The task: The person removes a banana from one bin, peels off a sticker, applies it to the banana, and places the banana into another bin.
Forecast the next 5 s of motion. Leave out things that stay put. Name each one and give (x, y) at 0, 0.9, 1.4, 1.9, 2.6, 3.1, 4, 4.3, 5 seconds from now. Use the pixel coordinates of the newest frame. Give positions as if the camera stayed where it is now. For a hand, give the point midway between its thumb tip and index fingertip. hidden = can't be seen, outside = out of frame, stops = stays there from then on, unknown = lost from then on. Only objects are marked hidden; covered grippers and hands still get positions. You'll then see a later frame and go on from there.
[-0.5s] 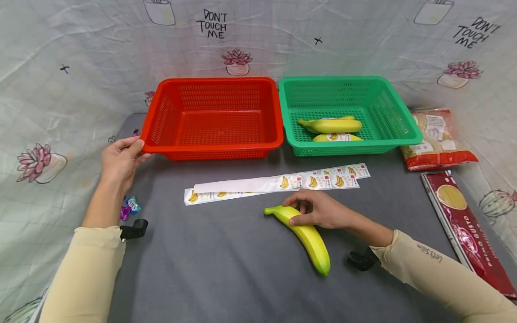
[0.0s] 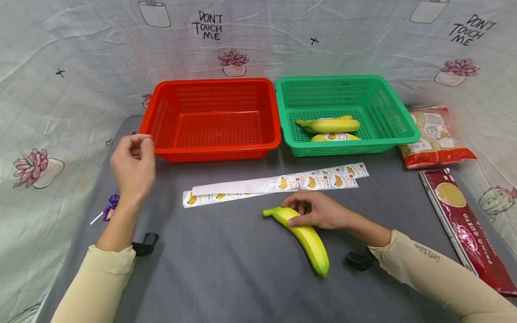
left hand: (151, 139) (270, 177) stops
right hand: (284, 215) (283, 217) (282, 217) (282, 218) (283, 218) (301, 174) (287, 175) stops

